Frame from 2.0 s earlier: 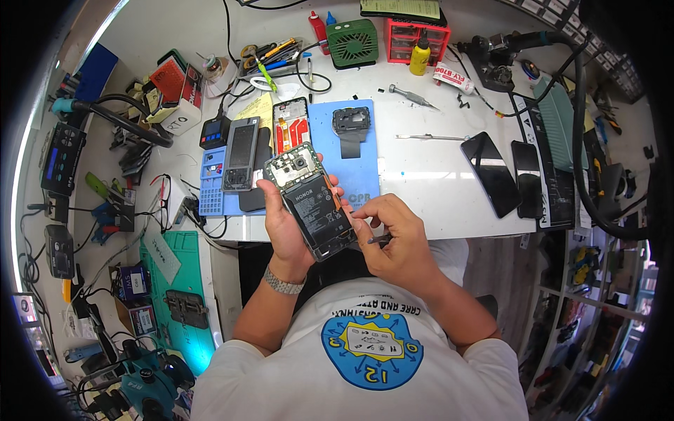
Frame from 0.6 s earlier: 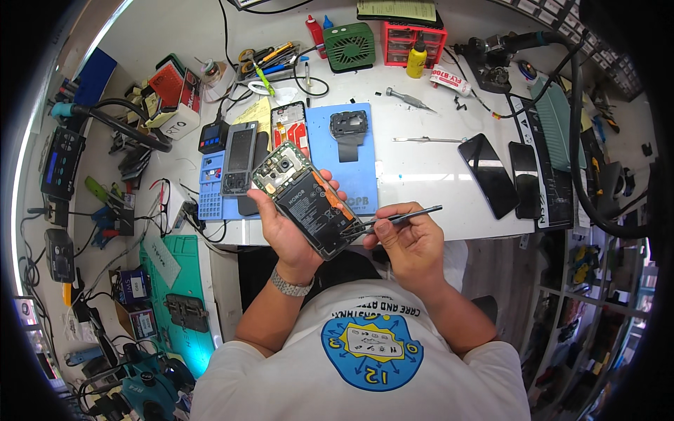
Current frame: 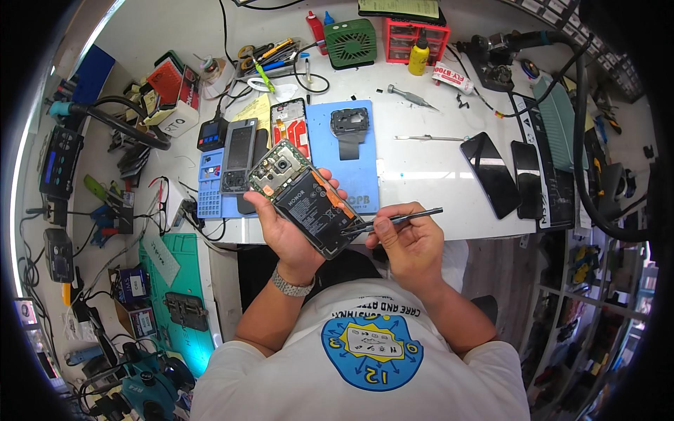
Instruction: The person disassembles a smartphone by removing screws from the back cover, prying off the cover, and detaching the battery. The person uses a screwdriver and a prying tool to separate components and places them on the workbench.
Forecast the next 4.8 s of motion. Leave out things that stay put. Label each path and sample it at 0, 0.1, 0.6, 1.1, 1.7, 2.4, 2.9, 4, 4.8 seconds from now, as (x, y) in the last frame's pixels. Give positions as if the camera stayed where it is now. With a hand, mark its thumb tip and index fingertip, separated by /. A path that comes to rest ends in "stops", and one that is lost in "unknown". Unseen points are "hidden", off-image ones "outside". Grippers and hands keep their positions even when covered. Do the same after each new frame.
black tweezers: (396, 220) (394, 221) (393, 222) (387, 222) (391, 232) (359, 245) (396, 227) (388, 233) (378, 228)
left hand: (243, 196)/(304, 159) (244, 196)/(304, 159) (244, 196)/(310, 162) (249, 202)/(310, 160) (243, 202)/(309, 168) (257, 191)/(321, 168) (248, 197)/(316, 168) (249, 203)/(306, 160) (250, 205)/(323, 177)
right hand: (377, 222)/(377, 214) (375, 225)/(376, 215) (375, 225)/(374, 219) (369, 226)/(370, 223) (373, 230)/(362, 229) (358, 246)/(350, 235) (389, 230)/(383, 220) (375, 235)/(374, 227) (373, 223)/(366, 223)

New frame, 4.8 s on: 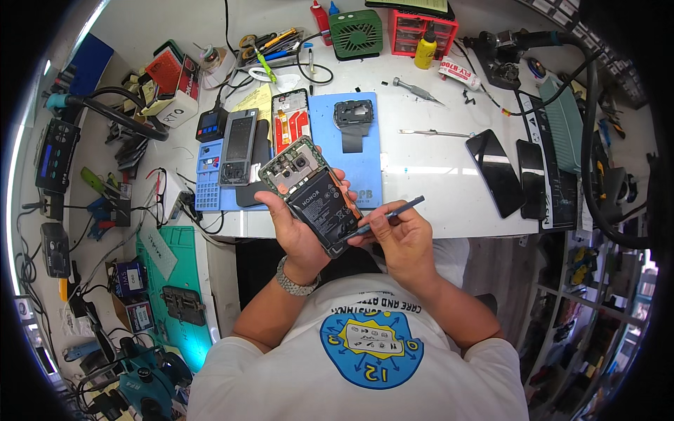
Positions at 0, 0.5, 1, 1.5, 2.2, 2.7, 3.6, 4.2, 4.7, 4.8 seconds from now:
opened smartphone chassis: (313, 197) (313, 192) (327, 198) (326, 208) (323, 242) (331, 296) (332, 303) (332, 300) (337, 305) (337, 305)
black Honor phone battery: (322, 207) (321, 202) (335, 214) (334, 225) (328, 260) (336, 315) (338, 322) (337, 313) (341, 320) (341, 321)
black tweezers: (380, 220) (396, 222) (367, 201) (386, 203) (361, 251) (359, 310) (368, 322) (348, 311) (367, 323) (367, 323)
left hand: (249, 194)/(325, 166) (253, 181)/(316, 155) (268, 186)/(332, 160) (266, 190)/(335, 167) (270, 219)/(330, 194) (328, 318)/(352, 243) (329, 338)/(359, 253) (321, 353)/(353, 256) (326, 346)/(366, 266) (327, 347)/(365, 266)
right hand: (376, 215)/(368, 215) (382, 220)/(374, 214) (352, 211)/(362, 193) (357, 209)/(362, 208) (345, 259)/(358, 249) (363, 319)/(365, 313) (368, 324)/(370, 322) (357, 313)/(363, 302) (361, 318)/(372, 313) (362, 317)/(375, 313)

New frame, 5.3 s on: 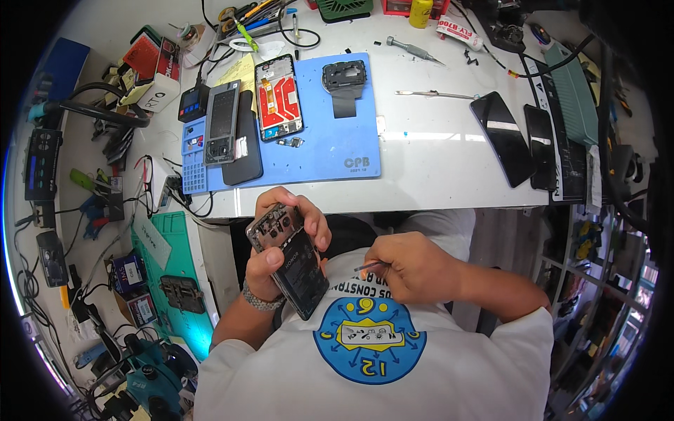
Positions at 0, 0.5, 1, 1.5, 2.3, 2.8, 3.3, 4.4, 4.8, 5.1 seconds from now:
opened smartphone chassis: (288, 259) (300, 265) (305, 262) (328, 281) (329, 289) (317, 278) (332, 275) (347, 282) (350, 289) (352, 289)
black Honor phone battery: (299, 273) (312, 277) (315, 274) (338, 299) (340, 304) (329, 292) (341, 292) (351, 301) (353, 306) (355, 306)
black tweezers: (371, 266) (358, 276) (359, 276) (376, 306) (395, 312) hidden hidden (385, 311) (393, 317) (395, 319)
left hand: (276, 257)/(292, 195) (284, 267)/(303, 208) (290, 262)/(305, 207) (323, 301)/(333, 246) (332, 315)/(338, 257) (316, 303)/(326, 236) (333, 298)/(358, 235) (324, 269)/(371, 251) (320, 272)/(375, 258) (320, 272)/(376, 259)
right hand: (380, 267)/(372, 269) (370, 283)/(363, 274) (354, 286)/(361, 277) (362, 300)/(361, 295) (369, 302)/(378, 302) (364, 298)/(368, 287) (363, 302)/(359, 293) (370, 301)/(377, 299) (374, 304)/(381, 303) (376, 305)/(384, 305)

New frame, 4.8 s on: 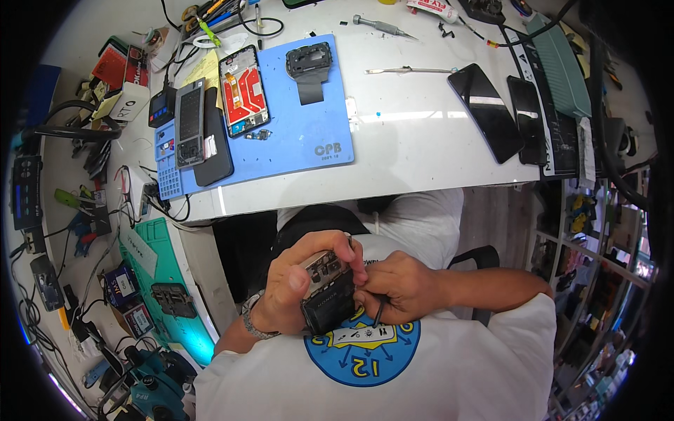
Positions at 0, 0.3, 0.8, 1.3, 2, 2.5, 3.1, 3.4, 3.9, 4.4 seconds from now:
black tweezers: (379, 309) (381, 312) (386, 315) (388, 317) (389, 319) (387, 319) (392, 317) stops
right hand: (358, 297)/(365, 296) (360, 299)/(370, 298) (362, 300)/(378, 299) (365, 302)/(371, 301) (366, 305)/(383, 304) stops

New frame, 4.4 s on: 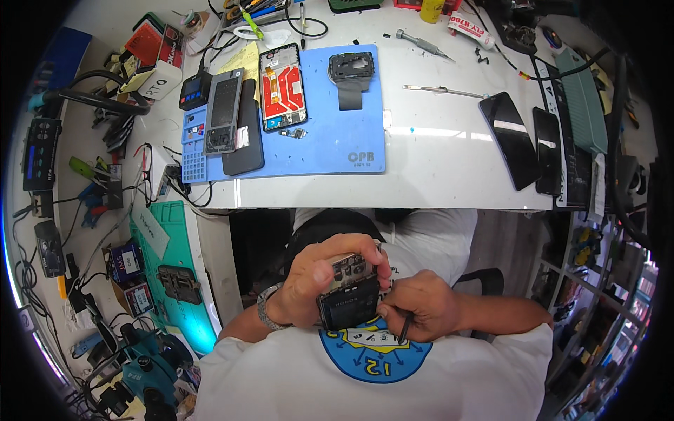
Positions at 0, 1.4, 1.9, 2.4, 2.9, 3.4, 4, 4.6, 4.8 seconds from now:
opened smartphone chassis: (348, 286) (342, 277) (316, 239) (300, 134) (309, 101) (264, 128) (286, 151) (311, 122) (305, 117)
black Honor phone battery: (351, 305) (348, 310) (341, 275) (340, 157) (350, 114) (448, 118) (458, 145) stops
black tweezers: (405, 326) (409, 334) (388, 289) (384, 180) (379, 146) (469, 126) (485, 139) (369, 157) (384, 130)
left hand: (319, 266)/(376, 256) (294, 246)/(365, 236) (328, 274)/(299, 165) (332, 166)/(292, 85) (340, 121)/(266, 61) (274, 130)/(247, 80) (275, 149)/(279, 103) (253, 113)/(316, 86) (247, 108)/(310, 79)
right hand: (381, 311)/(391, 312) (382, 319)/(391, 320) (375, 284)/(375, 275) (344, 190)/(364, 180) (362, 146)/(372, 139) (443, 120)/(445, 130) (475, 142)/(482, 141) (362, 166)/(358, 146) (369, 145)/(367, 121)

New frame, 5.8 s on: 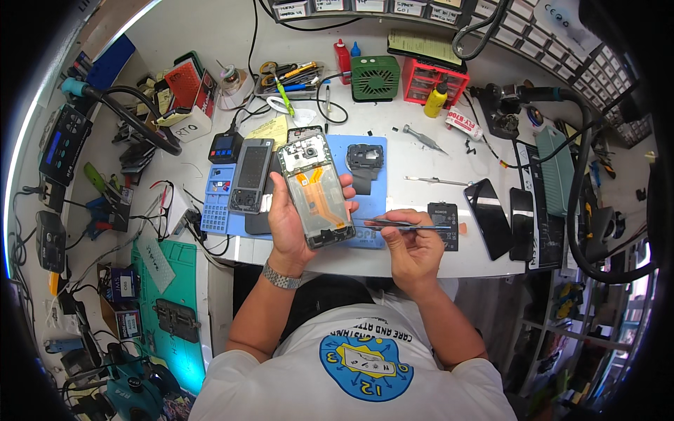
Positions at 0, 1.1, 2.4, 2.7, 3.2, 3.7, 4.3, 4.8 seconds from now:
opened smartphone chassis: (316, 191) (329, 202) (318, 192) (323, 197) (326, 201) (328, 200) (320, 204) (323, 202)
black tweezers: (409, 225) (370, 248) (381, 244) (337, 263) (329, 270) (333, 277) (337, 287) (367, 267)
left hand: (265, 174)/(329, 162) (284, 183)/(343, 175) (272, 176)/(330, 165) (282, 178)/(335, 172) (287, 181)/(336, 175) (290, 180)/(337, 176) (279, 185)/(331, 177) (279, 182)/(337, 175)
right hand: (383, 230)/(387, 217) (345, 257)/(347, 246) (357, 246)/(350, 234) (341, 255)/(332, 241) (345, 255)/(337, 247) (344, 259)/(337, 249) (342, 267)/(337, 254) (365, 249)/(365, 244)

